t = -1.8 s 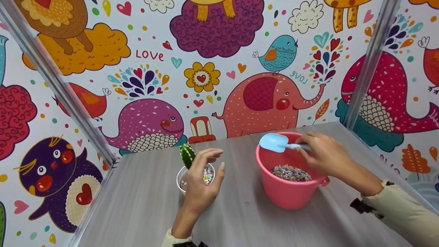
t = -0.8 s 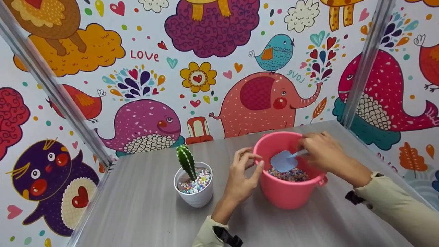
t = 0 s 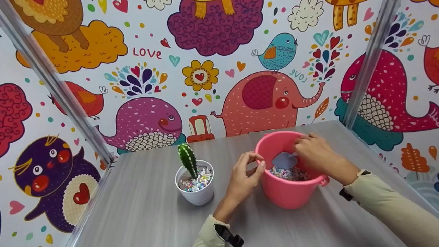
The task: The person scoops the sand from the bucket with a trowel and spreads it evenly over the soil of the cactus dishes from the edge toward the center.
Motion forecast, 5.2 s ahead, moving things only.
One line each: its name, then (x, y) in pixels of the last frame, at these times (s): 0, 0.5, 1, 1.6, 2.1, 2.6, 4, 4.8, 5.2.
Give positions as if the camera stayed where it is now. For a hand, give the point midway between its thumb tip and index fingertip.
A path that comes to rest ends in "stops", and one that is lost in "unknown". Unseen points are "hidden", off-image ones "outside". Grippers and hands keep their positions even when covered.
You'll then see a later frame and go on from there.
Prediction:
light blue plastic trowel: (288, 160) (288, 171) (287, 172) (284, 171) (284, 167) (286, 162) (286, 156) (262, 156) (251, 160)
left hand: (264, 164) (264, 164) (264, 164) (264, 163) (264, 164) (264, 164) (244, 155) (222, 154) (200, 157)
right hand: (293, 161) (292, 172) (294, 174) (295, 174) (297, 169) (299, 165) (302, 160) (279, 160) (267, 164)

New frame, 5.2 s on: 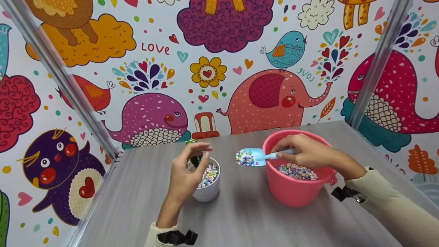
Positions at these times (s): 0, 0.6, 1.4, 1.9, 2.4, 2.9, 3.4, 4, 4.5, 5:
light blue plastic trowel: (259, 157) (246, 156) (232, 159) (227, 159) stops
left hand: (208, 153) (187, 154) (195, 167) (199, 173) stops
right hand: (274, 162) (261, 161) (246, 161) (239, 162) stops

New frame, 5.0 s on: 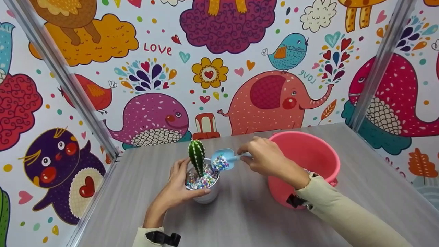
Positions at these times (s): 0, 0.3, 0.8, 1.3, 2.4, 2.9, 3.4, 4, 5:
right hand: (239, 162) (239, 161) (240, 161) (240, 161) (239, 161) (238, 161) (237, 160) (236, 159) (229, 162)

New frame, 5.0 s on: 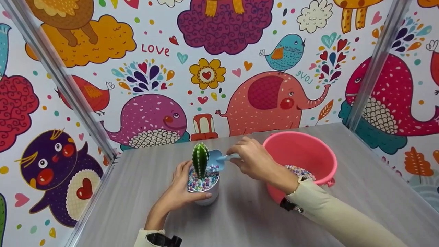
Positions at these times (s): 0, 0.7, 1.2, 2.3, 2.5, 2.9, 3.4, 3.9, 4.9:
light blue plastic trowel: (219, 159) (219, 159) (218, 160) (235, 151) (243, 147) (261, 143) (282, 143) (298, 148) (293, 162)
left hand: (201, 178) (202, 178) (199, 179) (199, 177) (198, 177) (194, 175) (207, 159) (233, 164) (270, 162)
right hand: (227, 163) (225, 163) (225, 163) (246, 157) (255, 155) (272, 151) (295, 152) (310, 156) (299, 163)

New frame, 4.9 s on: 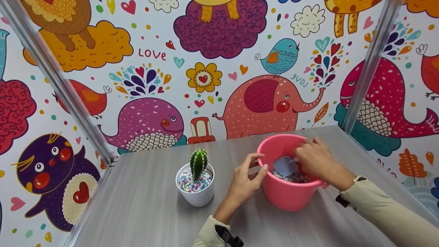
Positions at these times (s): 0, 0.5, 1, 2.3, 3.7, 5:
light blue plastic trowel: (289, 164) (288, 169) (285, 174) (284, 169) (286, 160) (247, 161)
left hand: (266, 164) (265, 165) (266, 166) (265, 167) (260, 161) (197, 148)
right hand: (294, 165) (295, 167) (291, 178) (294, 172) (301, 165) (263, 166)

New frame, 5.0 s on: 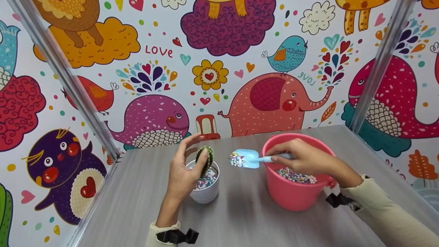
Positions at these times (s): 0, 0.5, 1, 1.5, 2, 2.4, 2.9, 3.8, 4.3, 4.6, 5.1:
light blue plastic trowel: (252, 159) (245, 160) (236, 161) (233, 161) (231, 160) (231, 160) (230, 161) (230, 159) stops
left hand: (203, 146) (194, 154) (198, 171) (204, 173) (203, 174) (203, 175) (203, 175) stops
right hand: (269, 165) (260, 166) (249, 165) (244, 166) (242, 165) (242, 164) (241, 164) (240, 162) (238, 160) stops

